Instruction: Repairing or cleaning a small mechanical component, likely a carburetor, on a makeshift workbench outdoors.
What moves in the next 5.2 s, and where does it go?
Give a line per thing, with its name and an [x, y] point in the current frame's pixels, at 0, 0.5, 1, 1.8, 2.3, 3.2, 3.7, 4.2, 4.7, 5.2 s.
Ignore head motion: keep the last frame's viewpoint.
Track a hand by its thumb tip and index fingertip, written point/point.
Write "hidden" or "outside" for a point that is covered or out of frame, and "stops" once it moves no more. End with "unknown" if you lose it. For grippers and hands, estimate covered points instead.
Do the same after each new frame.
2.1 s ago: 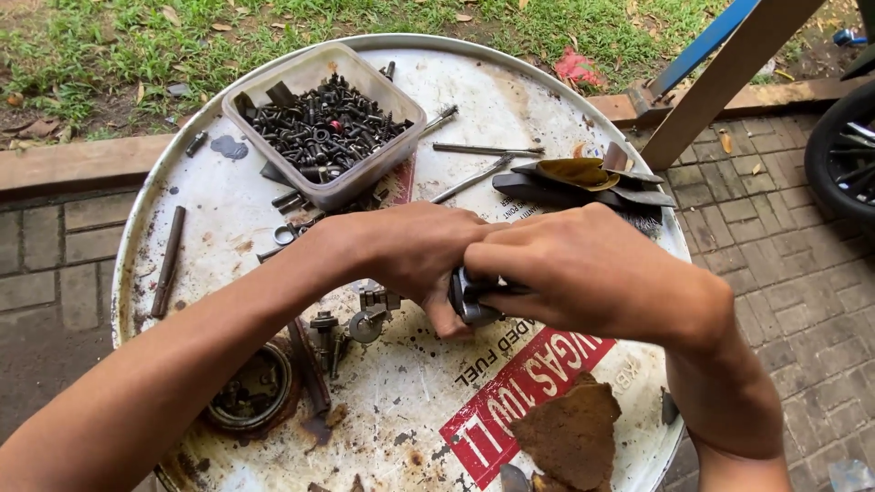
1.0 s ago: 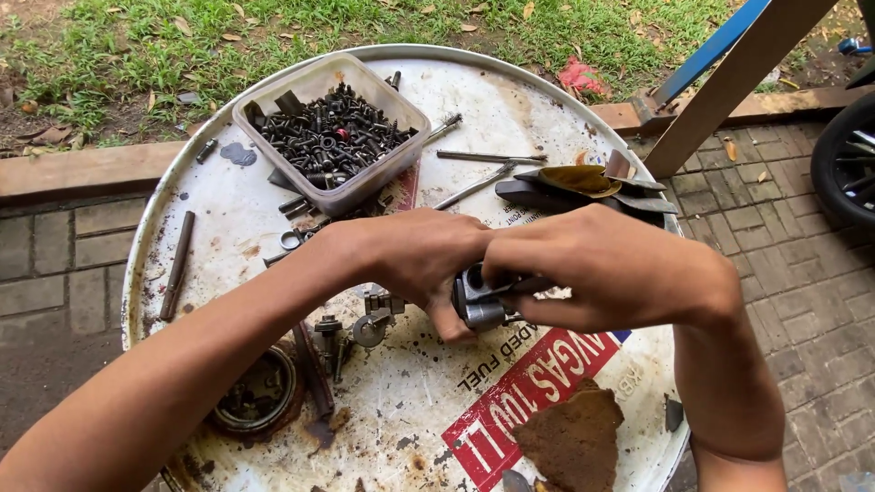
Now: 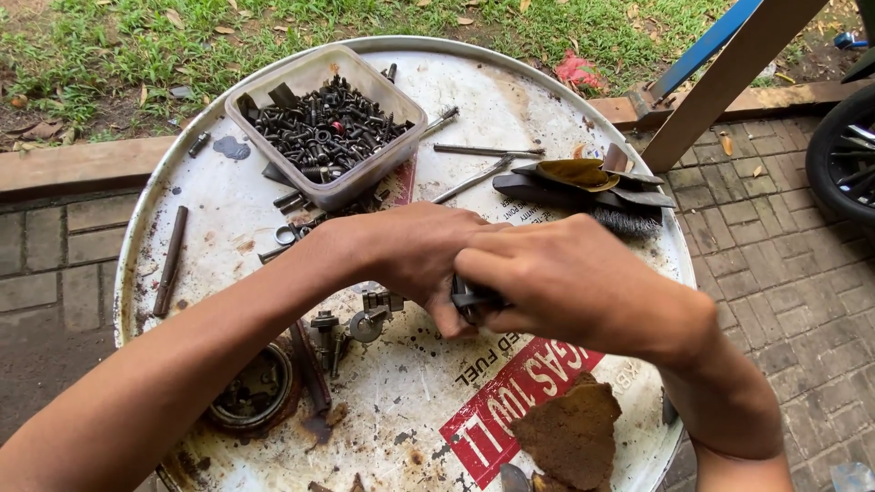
small dark sandpaper piece: [477, 295] [480, 297] [494, 277] [476, 287] [465, 287] [491, 283] [481, 288] [485, 283] [481, 289] [476, 285]
left hand: [454, 347]/[492, 278] [455, 348]/[503, 280] [450, 347]/[485, 281] [455, 345]/[486, 287] [457, 327]/[468, 299] [449, 345]/[472, 288] [453, 344]/[470, 295] stops
right hand: [489, 328]/[495, 288] [481, 330]/[480, 286] [497, 314]/[490, 281] [464, 315]/[492, 286] [462, 312]/[485, 285] [494, 297]/[501, 286] [492, 296]/[498, 286] [479, 301]/[488, 287] [494, 306]/[499, 290] [468, 303]/[489, 287]

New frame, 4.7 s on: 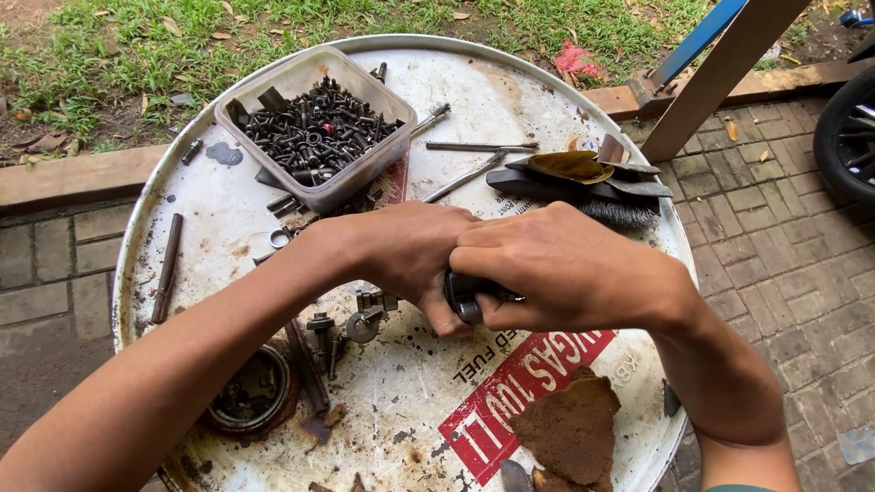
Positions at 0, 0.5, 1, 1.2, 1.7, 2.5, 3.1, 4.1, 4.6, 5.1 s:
small dark sandpaper piece: [476, 286] [470, 282] [487, 281] [475, 283] [486, 282] [498, 281] [481, 289] [491, 296] [477, 301] [476, 309]
left hand: [448, 346]/[469, 294] [445, 341]/[472, 290] [445, 341]/[476, 296] [451, 341]/[471, 300] [449, 344]/[473, 292] [447, 351]/[441, 283] [454, 340]/[480, 273] [454, 348]/[488, 270] [455, 347]/[471, 293] [452, 349]/[469, 293]
right hand: [489, 302]/[493, 286] [462, 300]/[484, 283] [495, 298]/[492, 284] [475, 297]/[486, 288] [484, 295]/[483, 285] [488, 305]/[481, 280] [479, 303]/[481, 283] [487, 300]/[485, 294] [468, 315]/[470, 293] [451, 320]/[462, 294]

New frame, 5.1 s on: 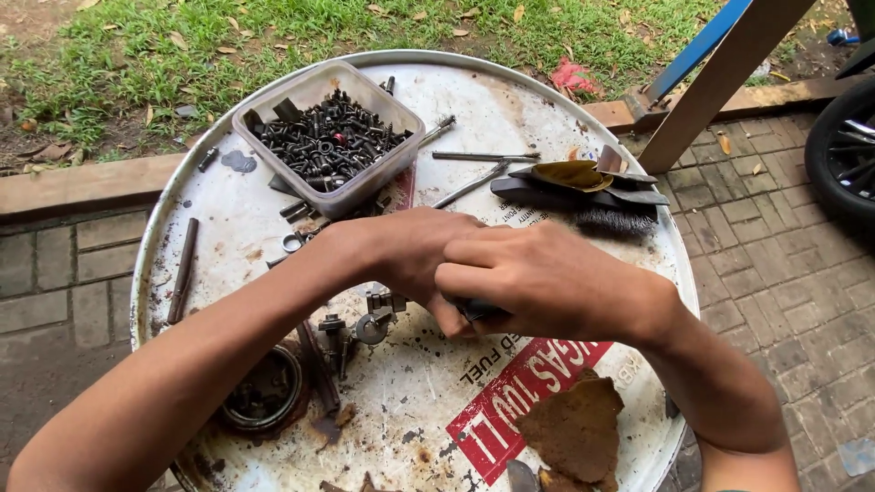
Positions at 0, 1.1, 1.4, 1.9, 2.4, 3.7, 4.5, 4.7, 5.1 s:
small dark sandpaper piece: [483, 306] [506, 273] [499, 267] [497, 255] [491, 271] [483, 305] [492, 300] [502, 287] [493, 299]
left hand: [458, 346]/[474, 293] [460, 338]/[486, 271] [461, 343]/[488, 276] [455, 342]/[484, 269] [457, 333]/[482, 278] [458, 329]/[481, 268] [460, 328]/[476, 277] [461, 341]/[475, 278] [462, 345]/[482, 277]
right hand: [458, 317]/[469, 291] [495, 277]/[483, 264] [487, 297]/[467, 271] [490, 280]/[452, 248] [489, 292]/[461, 267] [469, 318]/[478, 296] [473, 310]/[485, 288] [492, 308]/[504, 284] [475, 307]/[484, 289]

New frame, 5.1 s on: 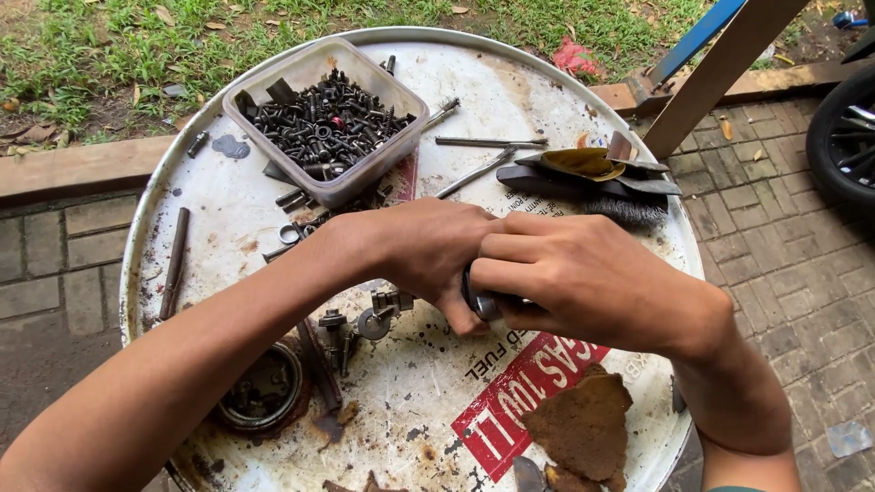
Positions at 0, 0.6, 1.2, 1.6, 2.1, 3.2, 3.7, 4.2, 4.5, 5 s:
small dark sandpaper piece: [506, 298] [511, 290] [505, 287] [504, 299] [513, 279] [505, 262] [522, 272] [510, 285] [498, 278] [479, 275]
left hand: [470, 343]/[491, 272] [468, 345]/[490, 290] [463, 343]/[487, 295] [471, 343]/[482, 281] [463, 341]/[487, 288] [468, 335]/[500, 279] [466, 339]/[493, 274] [468, 344]/[480, 284] [467, 343]/[475, 277] [465, 343]/[502, 267]
right hand: [487, 306]/[496, 287] [502, 327]/[462, 272] [493, 304]/[463, 276] [481, 307]/[455, 282] [501, 302]/[462, 286] [512, 271]/[478, 254] [515, 286]/[483, 271] [496, 301]/[475, 286] [487, 301]/[482, 276] [474, 303]/[479, 289]

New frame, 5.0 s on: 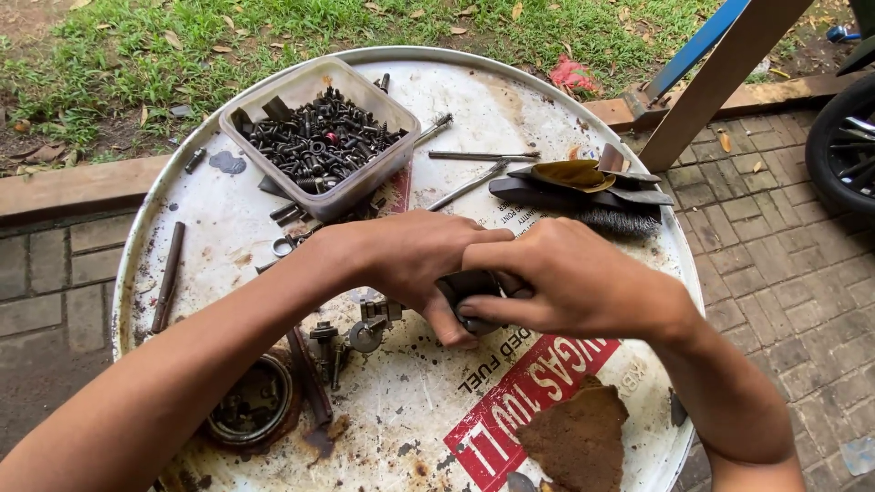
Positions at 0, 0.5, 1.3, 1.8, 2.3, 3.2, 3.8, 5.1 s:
metal piston: [473, 305] [473, 302] [474, 298] [468, 276] [469, 272] [472, 278] [471, 277] [466, 271]
small dark sandpaper piece: [469, 284] [492, 273] [496, 269] [497, 258] [487, 268] [498, 260] [494, 268] [490, 270]
left hand: [457, 353]/[493, 277] [454, 354]/[491, 268] [469, 350]/[497, 245] [471, 332]/[488, 175] [465, 329]/[447, 267] [460, 321]/[462, 270] [464, 324]/[454, 282] [458, 316]/[461, 278]
right hand: [464, 313]/[469, 299] [491, 304]/[502, 267] [491, 300]/[495, 241] [488, 292]/[462, 216] [475, 301]/[462, 241] [487, 288]/[468, 238] [494, 292]/[464, 236] [493, 288]/[442, 241]

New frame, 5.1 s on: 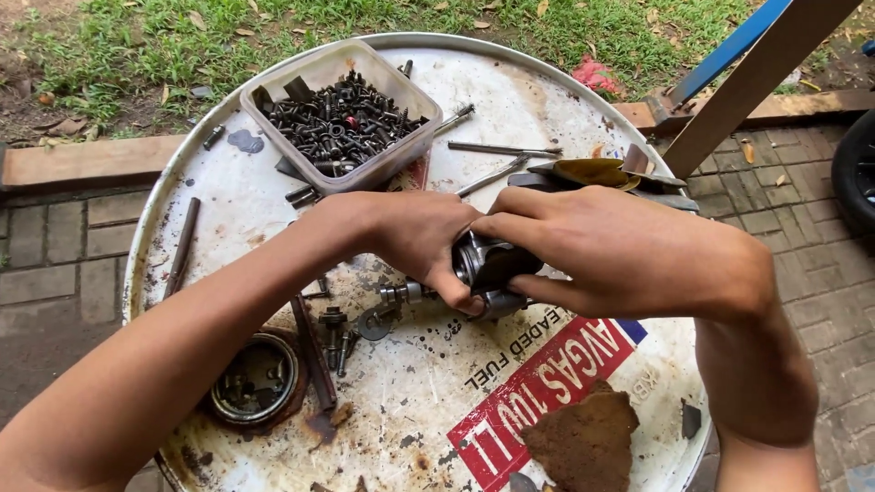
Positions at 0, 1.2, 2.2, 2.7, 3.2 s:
small dark sandpaper piece: [507, 267] [536, 272] [507, 285] [499, 290] [512, 283]
left hand: [470, 312]/[475, 274] [476, 312]/[483, 265] [469, 314]/[461, 263] [467, 313]/[465, 266] [470, 318]/[484, 267]
right hand: [510, 286]/[460, 234] [516, 288]/[514, 279] [504, 325]/[501, 279] [510, 326]/[508, 276] [510, 338]/[506, 291]

